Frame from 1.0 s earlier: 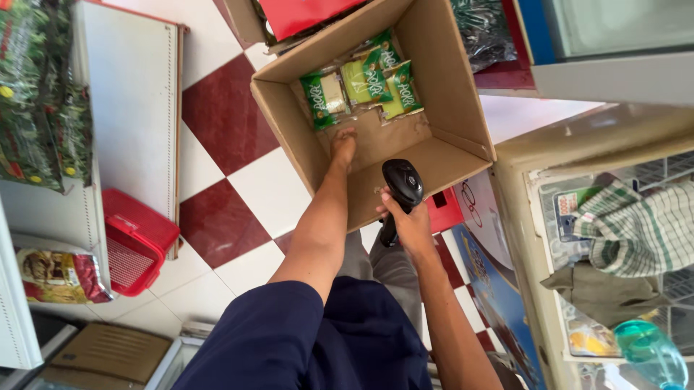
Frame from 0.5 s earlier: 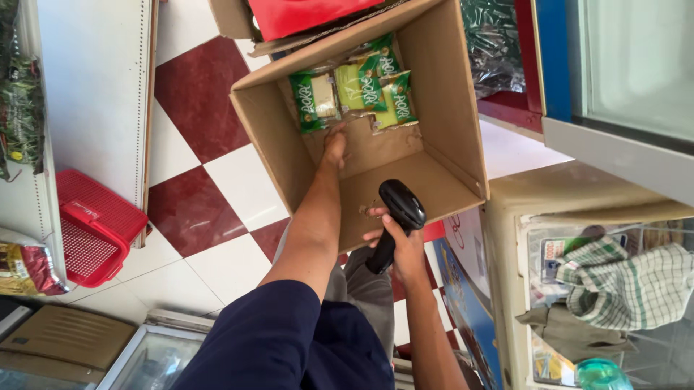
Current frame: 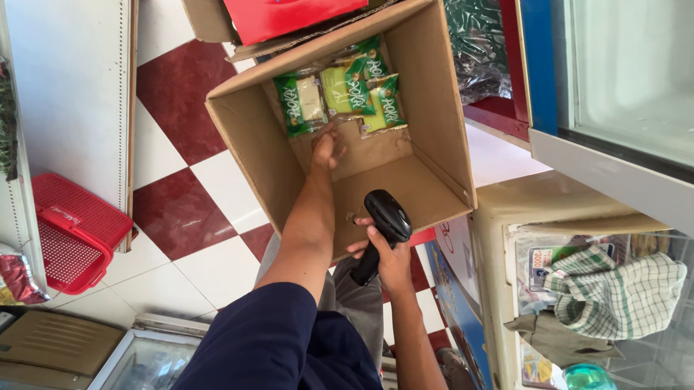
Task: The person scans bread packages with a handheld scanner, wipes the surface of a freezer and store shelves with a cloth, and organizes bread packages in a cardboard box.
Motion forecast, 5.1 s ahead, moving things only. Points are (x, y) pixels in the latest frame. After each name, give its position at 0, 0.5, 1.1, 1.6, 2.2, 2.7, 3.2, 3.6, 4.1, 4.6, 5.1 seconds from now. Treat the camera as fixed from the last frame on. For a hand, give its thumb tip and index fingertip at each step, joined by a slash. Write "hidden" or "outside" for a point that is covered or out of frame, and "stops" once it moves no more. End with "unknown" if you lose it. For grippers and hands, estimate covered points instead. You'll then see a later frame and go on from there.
black handheld barcode scanner: (385, 222) (390, 221) (427, 242) (502, 290) (531, 354) (536, 364) (576, 389) (549, 355) (497, 358) (502, 361) (534, 377)
green Aoka white bread package: (300, 102) (308, 122) (369, 178) (473, 284) (480, 322) (541, 381) (529, 387) (476, 278) (493, 258) (499, 265) (525, 306)
left hand: (338, 134)/(336, 118) (344, 136)/(341, 128) (386, 222)/(387, 200) outside/(466, 375) (483, 346)/(495, 297) (520, 386)/outside outside (480, 296)/(481, 252) (480, 279)/(482, 242) (483, 284)/(484, 250) (512, 321)/(519, 287)
right hand: (372, 227)/(368, 216) (377, 227)/(371, 220) (412, 245)/(411, 234) (479, 284)/(479, 273) (508, 344)/(519, 335) (526, 366)/(522, 343) (529, 379)/(548, 367) (519, 349)/(521, 342) (475, 358)/(474, 341) (481, 358)/(480, 340) (524, 375)/(527, 352)

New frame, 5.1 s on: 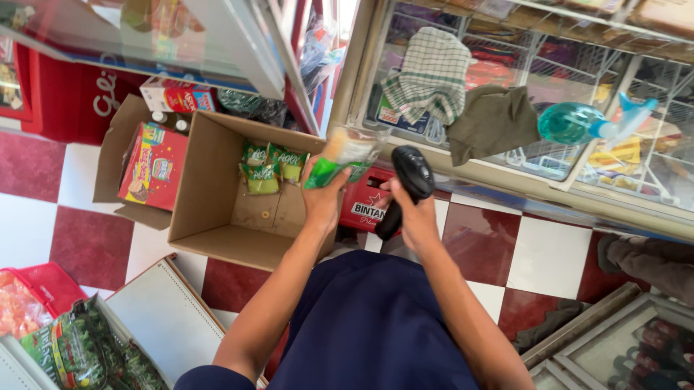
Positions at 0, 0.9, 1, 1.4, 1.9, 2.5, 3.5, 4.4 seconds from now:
black handheld barcode scanner: (410, 179) (546, 105) (560, 101) (612, 77) (632, 35) (634, 14) (616, 16) (554, 91)
green Aoka white bread package: (343, 157) (521, 76) (536, 64) (591, 5) outside outside outside outside
left hand: (346, 170)/(332, 154) (465, 131)/(450, 95) (475, 109)/(455, 79) (517, 24)/outside outside outside outside (482, 65)/(481, 46)
right hand: (395, 184)/(393, 174) (502, 111)/(522, 101) (516, 104)/(538, 94) (578, 65)/(593, 63) (597, 28)/(614, 27) (605, 9)/(607, 10) (588, 20)/(602, 20) (529, 92)/(530, 92)

